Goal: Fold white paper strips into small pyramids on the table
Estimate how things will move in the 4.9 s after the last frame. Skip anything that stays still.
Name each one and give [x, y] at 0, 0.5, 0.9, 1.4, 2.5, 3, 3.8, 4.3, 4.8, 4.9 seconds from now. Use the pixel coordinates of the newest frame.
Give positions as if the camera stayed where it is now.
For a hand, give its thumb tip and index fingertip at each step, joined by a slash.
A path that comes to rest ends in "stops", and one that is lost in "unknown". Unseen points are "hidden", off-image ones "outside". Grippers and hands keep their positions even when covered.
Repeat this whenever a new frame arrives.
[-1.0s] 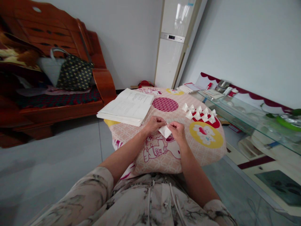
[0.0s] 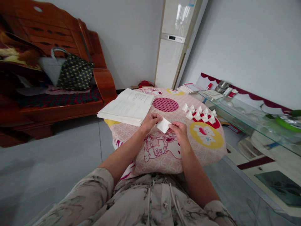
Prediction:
folded white paper: [164, 126] [164, 126] [164, 126] [164, 129] [170, 130] [170, 128] [172, 126] [172, 126] [167, 132] [167, 130]
left hand: [163, 119]/[160, 121] [164, 119]/[161, 121] [164, 119]/[161, 121] [164, 121]/[162, 123] [168, 125]/[165, 127] [171, 125]/[165, 127] [169, 123]/[164, 127] [170, 125]/[164, 127] [171, 126]/[166, 128] [169, 124]/[165, 126]
right hand: [168, 124]/[168, 125] [168, 125]/[169, 125] [170, 124]/[170, 127] [168, 124]/[168, 127] [173, 124]/[173, 126] [173, 123]/[173, 125] [176, 122]/[176, 124] [176, 122]/[176, 124] [170, 125]/[170, 127] [169, 125]/[169, 127]

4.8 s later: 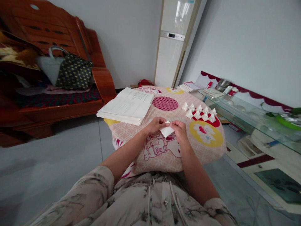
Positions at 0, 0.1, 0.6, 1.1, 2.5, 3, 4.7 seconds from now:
folded white paper: [167, 131] [166, 129] [165, 124] [164, 123] [164, 125] [165, 126] [167, 125]
left hand: [171, 125]/[166, 127] [169, 123]/[165, 125] [166, 119]/[161, 122] [165, 118]/[160, 121] [167, 120]/[161, 123] [167, 124]/[165, 124] [163, 122]/[165, 119]
right hand: [169, 124]/[170, 126] [169, 123]/[169, 126] [168, 123]/[169, 127] [165, 126]/[167, 129] [166, 124]/[168, 127] [169, 121]/[169, 125] [167, 130]/[168, 133]

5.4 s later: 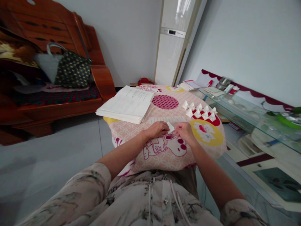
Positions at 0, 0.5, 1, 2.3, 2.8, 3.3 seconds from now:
left hand: [168, 133]/[169, 135] [167, 131]/[168, 133] [165, 129]/[166, 130] [167, 127]/[163, 128] [161, 127]/[160, 129] [163, 127]/[167, 130]

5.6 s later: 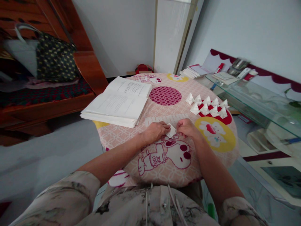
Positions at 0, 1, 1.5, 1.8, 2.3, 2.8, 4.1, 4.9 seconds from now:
folded white paper: [171, 131] [168, 131] [168, 131] [167, 130] [170, 132] [169, 123] [167, 126] [167, 123]
left hand: [166, 133]/[169, 133] [164, 127]/[168, 123] [164, 128]/[170, 118] [158, 125]/[166, 119] [166, 128]/[168, 124] [172, 122]/[170, 122] [168, 117]/[162, 124] [168, 116]/[161, 121]
right hand: [178, 132]/[177, 130] [171, 129]/[169, 128] [171, 129]/[169, 128] [170, 129]/[169, 127] [170, 126]/[170, 126] [174, 118]/[177, 118] [172, 120]/[174, 124] [172, 117]/[172, 122]

